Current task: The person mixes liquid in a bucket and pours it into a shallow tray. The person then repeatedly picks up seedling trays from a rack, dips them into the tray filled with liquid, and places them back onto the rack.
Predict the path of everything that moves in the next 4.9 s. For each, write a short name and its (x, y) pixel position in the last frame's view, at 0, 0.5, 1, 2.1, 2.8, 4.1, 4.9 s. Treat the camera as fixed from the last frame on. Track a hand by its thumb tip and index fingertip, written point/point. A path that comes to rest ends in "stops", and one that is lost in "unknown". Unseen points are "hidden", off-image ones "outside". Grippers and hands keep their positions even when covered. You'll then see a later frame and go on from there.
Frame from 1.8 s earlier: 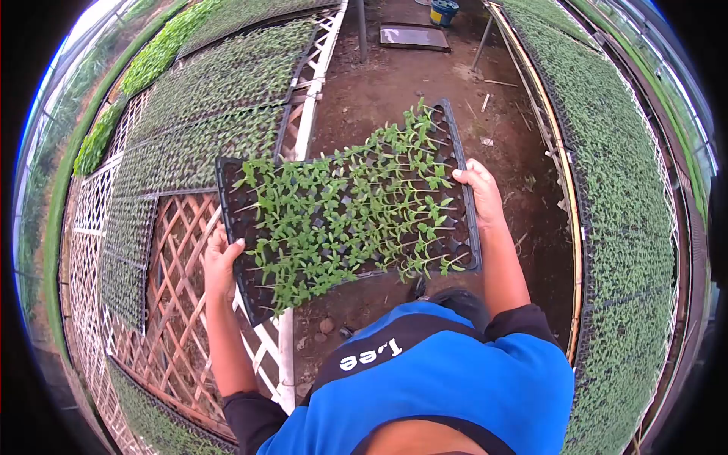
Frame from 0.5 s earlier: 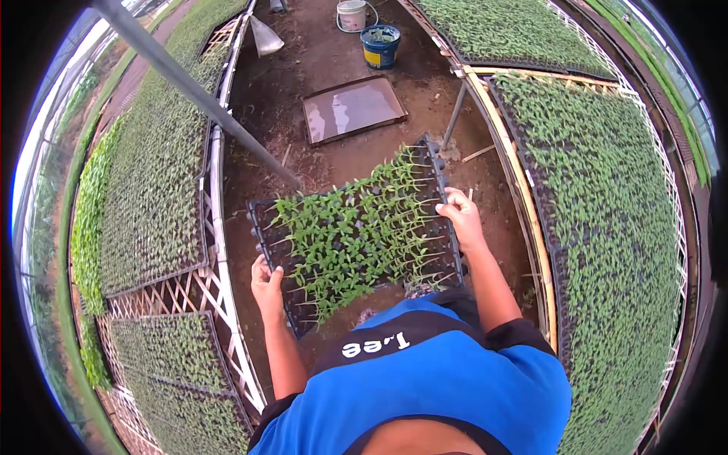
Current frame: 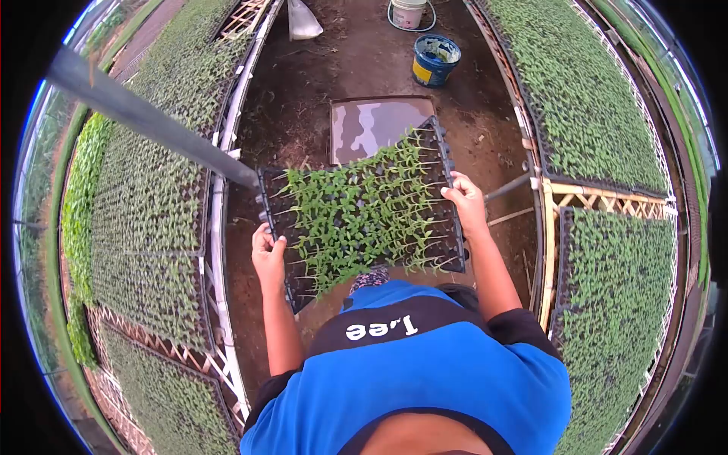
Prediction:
black seedling tray with dense leafy seedlings: (362, 218) (383, 95) (385, 110) (383, 128) (384, 124) (384, 125) (384, 100)
left hand: (282, 241)/(274, 247) (331, 99)/(324, 100) (345, 113)/(341, 114) (334, 130)/(332, 131) (338, 122)/(338, 129) (332, 123)/(334, 129) (349, 101)/(344, 103)
right hand: (445, 192)/(456, 197) (435, 91)/(442, 93) (429, 110)/(433, 112) (433, 129)/(432, 128) (431, 125)/(431, 125) (431, 126)/(432, 127) (421, 97)/(422, 98)

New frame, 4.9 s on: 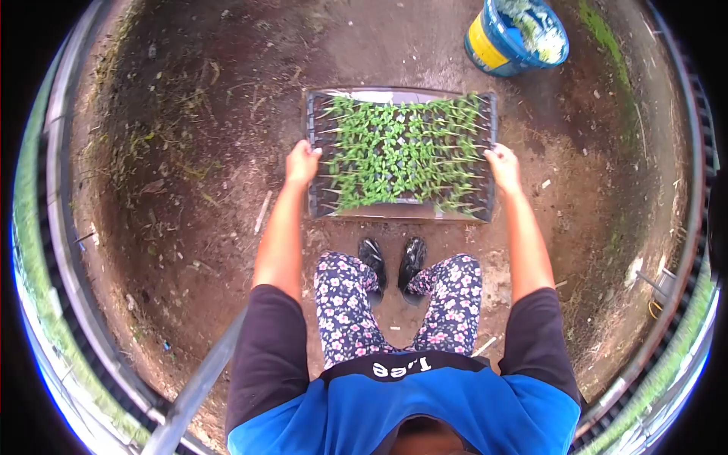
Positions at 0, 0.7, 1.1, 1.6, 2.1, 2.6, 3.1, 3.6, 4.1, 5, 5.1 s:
black seedling tray with dense leafy seedlings: (400, 155) (369, 321) (289, 454) outside outside outside outside outside outside stops
left hand: (320, 151)/(307, 155) (273, 259)/(269, 248) (278, 440)/(280, 445) outside outside outside outside outside outside outside outside
right hand: (487, 154)/(489, 155) (518, 170)/(537, 178) (351, 333)/(365, 338) outside outside outside outside outside outside outside outside

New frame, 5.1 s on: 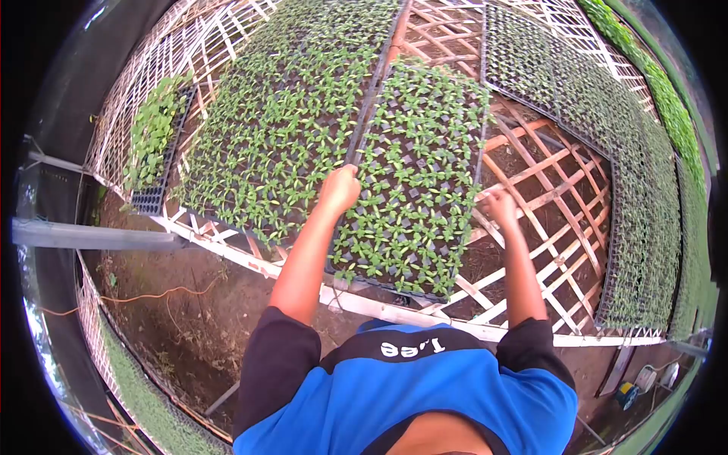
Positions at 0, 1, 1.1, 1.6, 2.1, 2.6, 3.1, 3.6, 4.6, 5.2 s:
black seedling tray with dense leafy seedlings: (414, 176) (432, 147) (435, 124) (441, 48) (438, 48) (442, 36) (445, 26) stops
black seedling tray with white label: (520, 55) (520, 55) (520, 55) (520, 55) (520, 55) (520, 55) (520, 55) (513, 52) (549, 173) (556, 289)
left hand: (351, 179)/(354, 174) (384, 132)/(380, 126) (387, 102)/(384, 98) (406, 12)/(401, 11) (398, 11)/(397, 5) (413, 15)/(414, 11) (433, 60)/(436, 55) (492, 96)/(496, 89) (541, 170)/(543, 160) (543, 187)/(542, 180)
right hand: (487, 196)/(487, 192) (482, 148)/(493, 159) (484, 120)/(495, 130) (474, 23)/(481, 28) (480, 30)/(481, 25) (438, 72)/(434, 76) (453, 76)/(449, 77) (520, 86)/(520, 92) (576, 240)/(574, 242) (587, 368)/(588, 370)

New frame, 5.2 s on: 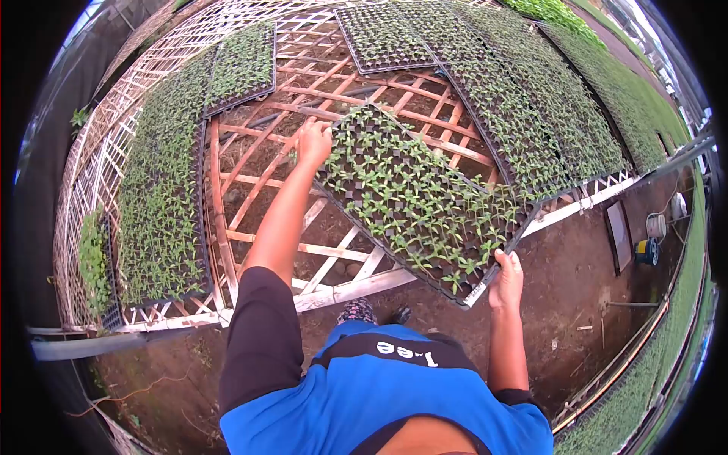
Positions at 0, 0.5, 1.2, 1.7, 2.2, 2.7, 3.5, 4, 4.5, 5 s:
black seedling tray with white label: (421, 202) (425, 200) (624, 326) (636, 308) (669, 265) (682, 240) (663, 227) (638, 231) stops
left hand: (329, 130)/(328, 126) (343, 145)/(339, 143) (568, 259)/(567, 252) (610, 269)/(608, 264) (648, 235)/(648, 231) (664, 217)/(664, 214) (651, 212)/(651, 209) (626, 211)/(626, 209) (617, 209)/(616, 208) (621, 207)/(621, 207)
right hand: (500, 251)/(504, 252) (522, 258)/(524, 265) (615, 360)/(613, 366) (622, 350)/(621, 356) (661, 299)/(660, 302) (678, 265)/(678, 268) (660, 247)/(661, 249) (637, 256)/(637, 258) (627, 264)/(626, 265) (631, 262)/(631, 263)

